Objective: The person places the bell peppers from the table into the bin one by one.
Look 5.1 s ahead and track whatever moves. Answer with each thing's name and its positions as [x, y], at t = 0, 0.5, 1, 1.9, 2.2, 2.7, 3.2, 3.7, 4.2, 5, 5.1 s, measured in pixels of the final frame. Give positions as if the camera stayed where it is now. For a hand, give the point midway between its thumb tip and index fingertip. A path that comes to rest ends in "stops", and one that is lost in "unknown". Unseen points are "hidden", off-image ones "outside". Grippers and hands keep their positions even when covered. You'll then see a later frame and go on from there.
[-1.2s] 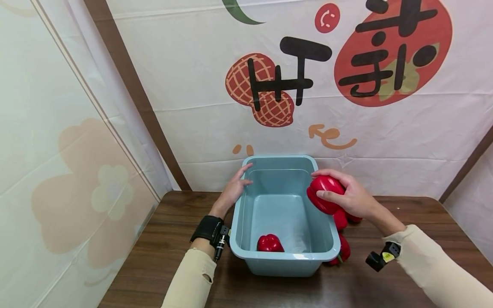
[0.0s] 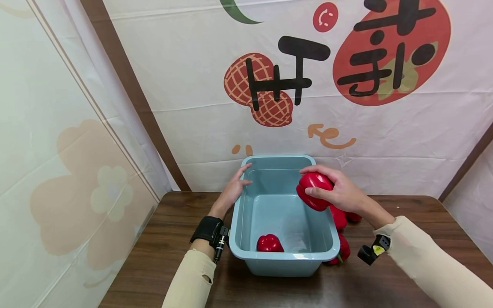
red bell pepper: [315, 191] [310, 189] [304, 193] [301, 202] [302, 202] [301, 203] [301, 203] [300, 203] [299, 206] [298, 209] [298, 209]
right hand: [295, 184] [288, 183] [283, 189] [279, 195] [279, 196] [278, 197] [277, 198] [276, 198] [275, 202] [275, 206] [274, 207]

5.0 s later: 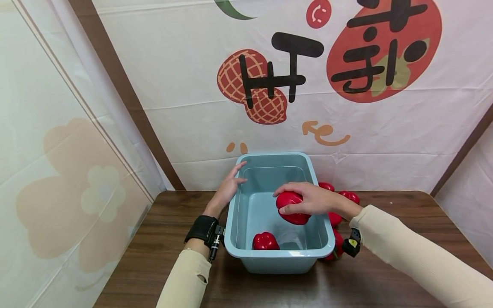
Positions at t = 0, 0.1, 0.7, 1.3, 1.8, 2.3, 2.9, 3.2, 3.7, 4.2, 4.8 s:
red bell pepper: [293, 207] [293, 207] [292, 210] [292, 211] [292, 211] [292, 212] [271, 195] stops
right hand: [269, 204] [269, 205] [269, 207] [268, 209] [268, 209] [267, 210] [267, 207] [269, 205] [270, 204] [277, 198] [307, 180]

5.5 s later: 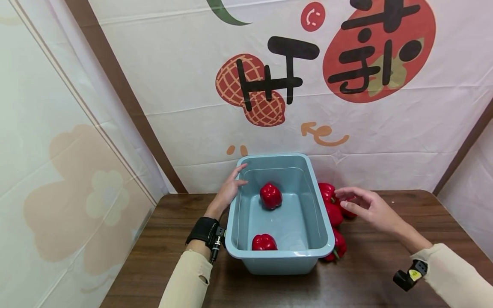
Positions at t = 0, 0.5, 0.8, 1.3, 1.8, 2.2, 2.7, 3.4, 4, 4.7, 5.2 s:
right hand: [329, 199] [320, 219] [317, 224] [317, 227] [316, 228] [315, 231] [316, 237] [321, 240] stops

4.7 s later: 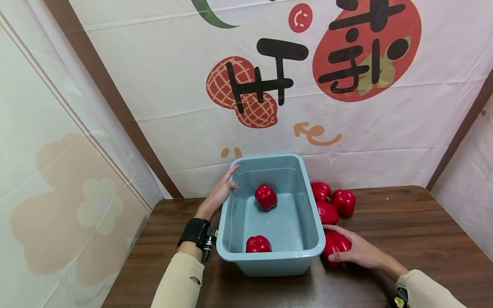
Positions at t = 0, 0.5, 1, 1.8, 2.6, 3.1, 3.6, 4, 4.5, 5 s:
red bell pepper: [336, 247] [336, 247] [341, 241] [347, 227] [353, 217] [351, 214] [350, 211] [349, 209] stops
right hand: [316, 240] [316, 239] [320, 232] [326, 219] [332, 210] [330, 207] [330, 205] [329, 203] stops

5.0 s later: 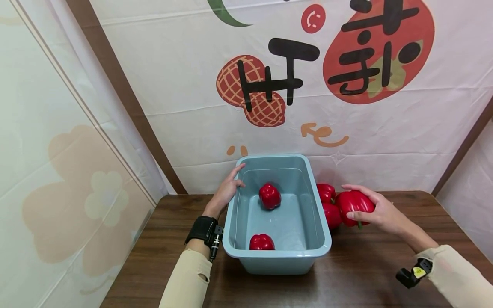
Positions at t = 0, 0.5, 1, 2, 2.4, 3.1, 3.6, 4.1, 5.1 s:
red bell pepper: [355, 208] [355, 203] [354, 199] [345, 195] [343, 192] [337, 190] [333, 189] [327, 189] [309, 197]
right hand: [336, 200] [336, 197] [334, 193] [325, 187] [323, 186] [317, 184] [313, 184] [308, 184] [289, 193]

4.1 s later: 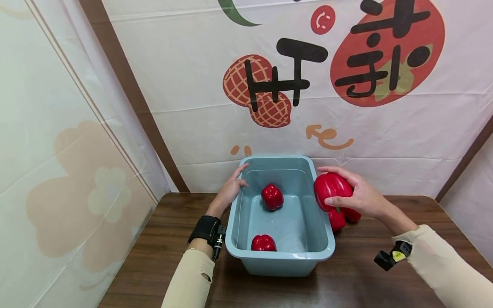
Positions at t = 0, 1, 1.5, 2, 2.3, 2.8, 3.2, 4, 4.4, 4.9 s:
red bell pepper: [333, 192] [314, 199] [308, 201] [305, 201] [302, 204] [299, 207] [297, 209] [295, 212] [295, 213] [294, 216]
right hand: [313, 186] [294, 194] [288, 196] [285, 198] [282, 200] [279, 205] [278, 208] [276, 211] [276, 213] [275, 216]

